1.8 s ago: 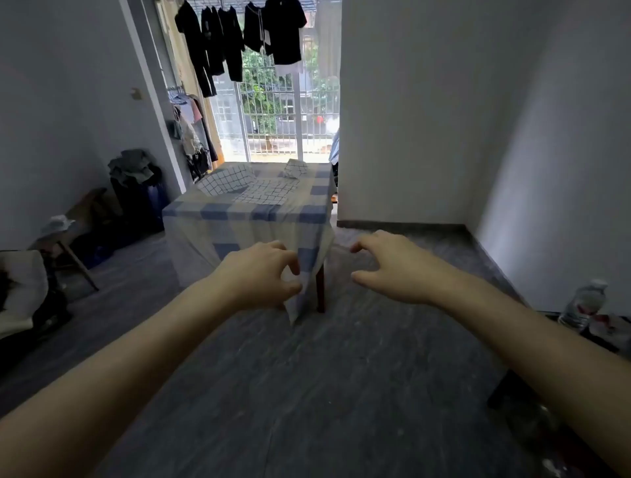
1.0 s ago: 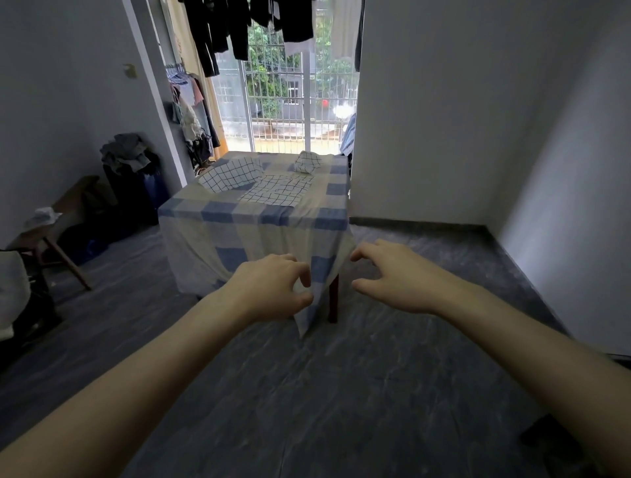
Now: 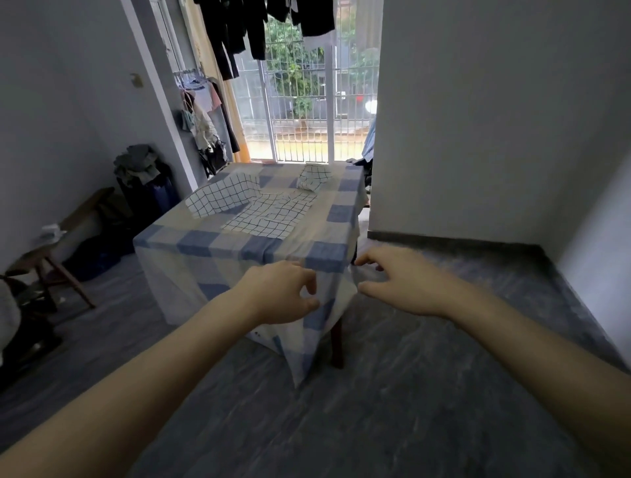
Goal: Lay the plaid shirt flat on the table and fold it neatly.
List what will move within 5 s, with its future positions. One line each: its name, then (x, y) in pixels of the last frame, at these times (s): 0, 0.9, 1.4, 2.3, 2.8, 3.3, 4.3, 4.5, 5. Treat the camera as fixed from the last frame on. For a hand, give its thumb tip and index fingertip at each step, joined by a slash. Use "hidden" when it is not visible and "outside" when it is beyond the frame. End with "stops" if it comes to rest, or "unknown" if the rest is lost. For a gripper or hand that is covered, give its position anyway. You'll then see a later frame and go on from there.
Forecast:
left hand: (321, 299)/(317, 291) (298, 222)/(295, 223) (284, 212)/(282, 213) (266, 200)/(268, 195) (252, 207)/(259, 203) (257, 216)/(263, 208) (256, 220)/(260, 210) (253, 222)/(256, 212) (253, 229)/(255, 216)
right hand: (355, 284)/(352, 258) (320, 215)/(321, 207) (302, 206)/(302, 201) (287, 200)/(289, 199) (268, 210)/(276, 207) (275, 219)/(285, 213) (274, 221)/(283, 212) stops

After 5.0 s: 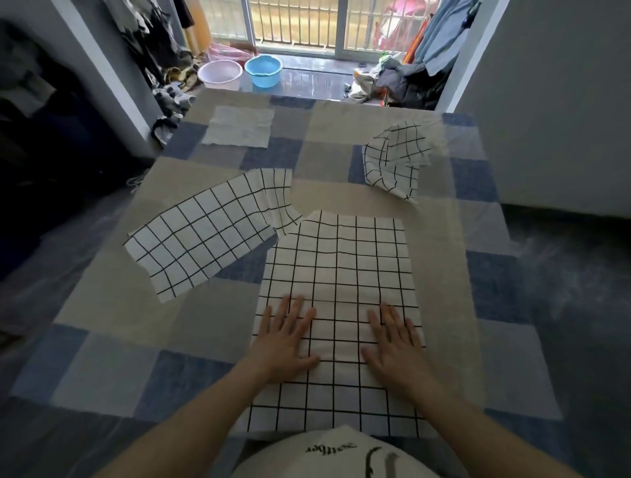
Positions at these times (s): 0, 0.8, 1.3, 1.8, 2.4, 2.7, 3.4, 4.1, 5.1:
white cloth with black grid pattern: (338, 317) (337, 319) (338, 317) (343, 315) (350, 304) (354, 305) (346, 316) (374, 291) (365, 256)
left hand: (320, 356)/(313, 306) (304, 296)/(317, 284) (312, 304)/(325, 293) (337, 299)/(338, 293) (344, 277)/(343, 278) (350, 269)/(349, 267) (291, 290)/(288, 290) (286, 247)/(286, 242) (257, 203)/(262, 207)
right hand: (365, 346)/(374, 307) (355, 307)/(351, 293) (350, 304)/(351, 302) (351, 296)/(352, 300) (355, 282)/(358, 282) (357, 274)/(359, 271) (417, 284)/(422, 291) (464, 266)/(465, 271) (458, 241)/(457, 253)

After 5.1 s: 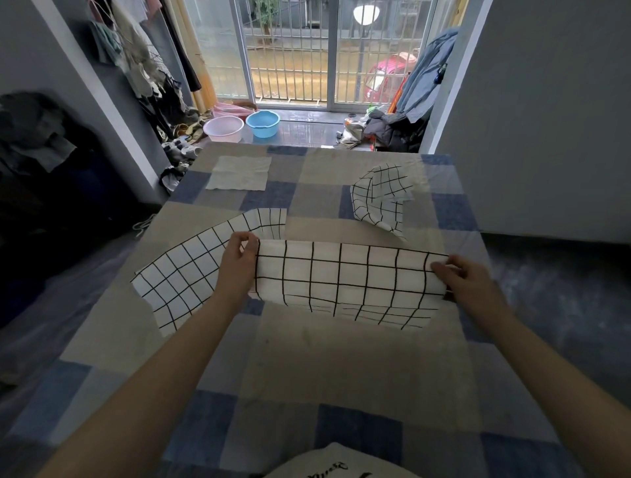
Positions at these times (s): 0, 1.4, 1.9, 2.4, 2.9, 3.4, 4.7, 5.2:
white cloth with black grid pattern: (350, 281) (346, 333) (347, 333) (347, 334) (349, 334) (346, 334) (304, 336) (303, 333)
left hand: (253, 238)/(258, 241) (347, 355)/(349, 323) (358, 378)/(352, 321) (336, 349)/(340, 322) (335, 349)/(339, 320) (337, 362)/(342, 331) (282, 325)/(283, 308) (281, 318)/(284, 299)
right hand: (432, 264)/(433, 275) (355, 339)/(354, 310) (380, 318)/(393, 290) (389, 295)/(399, 287) (398, 308)/(404, 309) (387, 296)/(396, 306) (348, 342)/(339, 341) (347, 296)/(341, 281)

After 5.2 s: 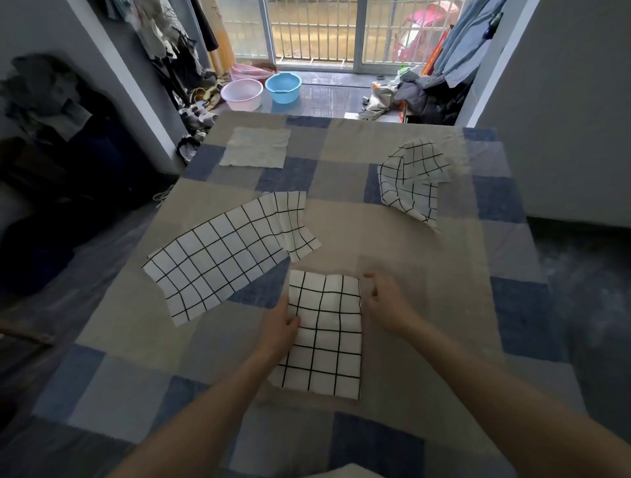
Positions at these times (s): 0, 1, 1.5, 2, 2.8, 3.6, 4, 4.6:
white cloth with black grid pattern: (320, 333) (349, 340) (348, 325) (394, 307) (363, 266) (359, 329) stops
left hand: (297, 316)/(300, 295) (300, 339)/(303, 353) (308, 333)/(319, 365) (318, 291)/(320, 288) (304, 272)/(304, 268) (304, 335)/(304, 325) (327, 353)/(339, 339) (358, 366)/(364, 329)
right hand: (370, 296)/(364, 278) (404, 326)/(414, 333) (392, 278)/(393, 281) (438, 260)/(435, 274) (425, 302)/(427, 319) (407, 359)/(413, 376) (409, 366)/(410, 382) (368, 343)/(375, 323)

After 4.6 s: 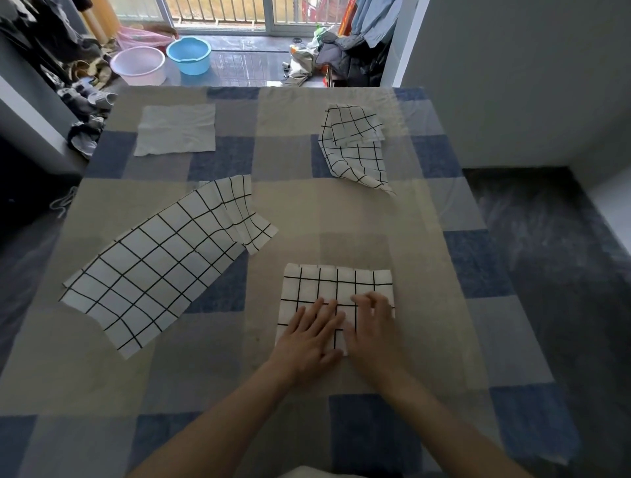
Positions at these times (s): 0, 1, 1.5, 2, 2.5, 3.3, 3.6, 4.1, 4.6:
left hand: (344, 347)/(341, 308) (341, 350)/(343, 308) (338, 345)/(341, 308) (276, 334)/(279, 300) (358, 322)/(358, 294) (347, 337)/(337, 288) (347, 335)/(340, 289) (348, 332)/(342, 287) (346, 323)/(340, 285)
right hand: (350, 322)/(353, 301) (405, 336)/(406, 310) (335, 314)/(344, 283) (352, 315)/(366, 282) (352, 319)/(366, 284) (335, 298)/(342, 271) (364, 294)/(374, 269) (372, 271)/(383, 275) (372, 329)/(375, 315)

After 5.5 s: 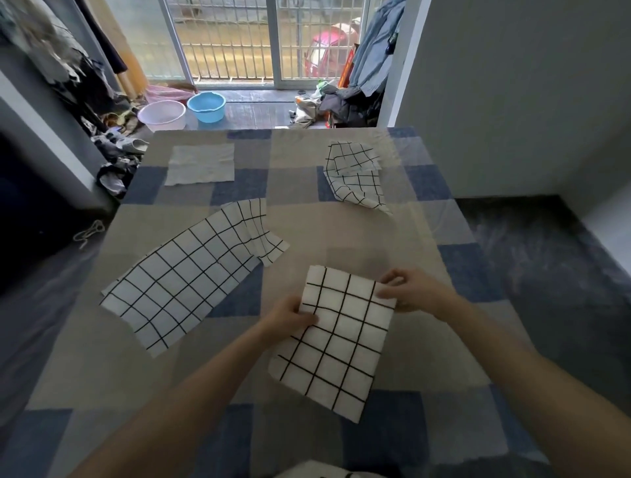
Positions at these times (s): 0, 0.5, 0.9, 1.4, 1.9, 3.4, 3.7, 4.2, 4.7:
white cloth with black grid pattern: (336, 340) (328, 338) (337, 334) (333, 339) (329, 364) (330, 363) stops
left hand: (317, 319)/(318, 317) (310, 318)/(310, 315) (304, 320)/(308, 315) (299, 326)/(304, 321) (295, 335)/(306, 333) (341, 396)/(332, 337) (332, 372)/(332, 336) (332, 378)/(332, 336) (336, 365)/(331, 333)
right hand: (375, 295)/(381, 289) (361, 349)/(363, 339) (375, 337)/(368, 325) (380, 342)/(374, 341) (383, 349)/(371, 348) (340, 373)/(348, 340) (363, 375)/(370, 346) (360, 366)/(370, 341) (349, 349)/(354, 354)

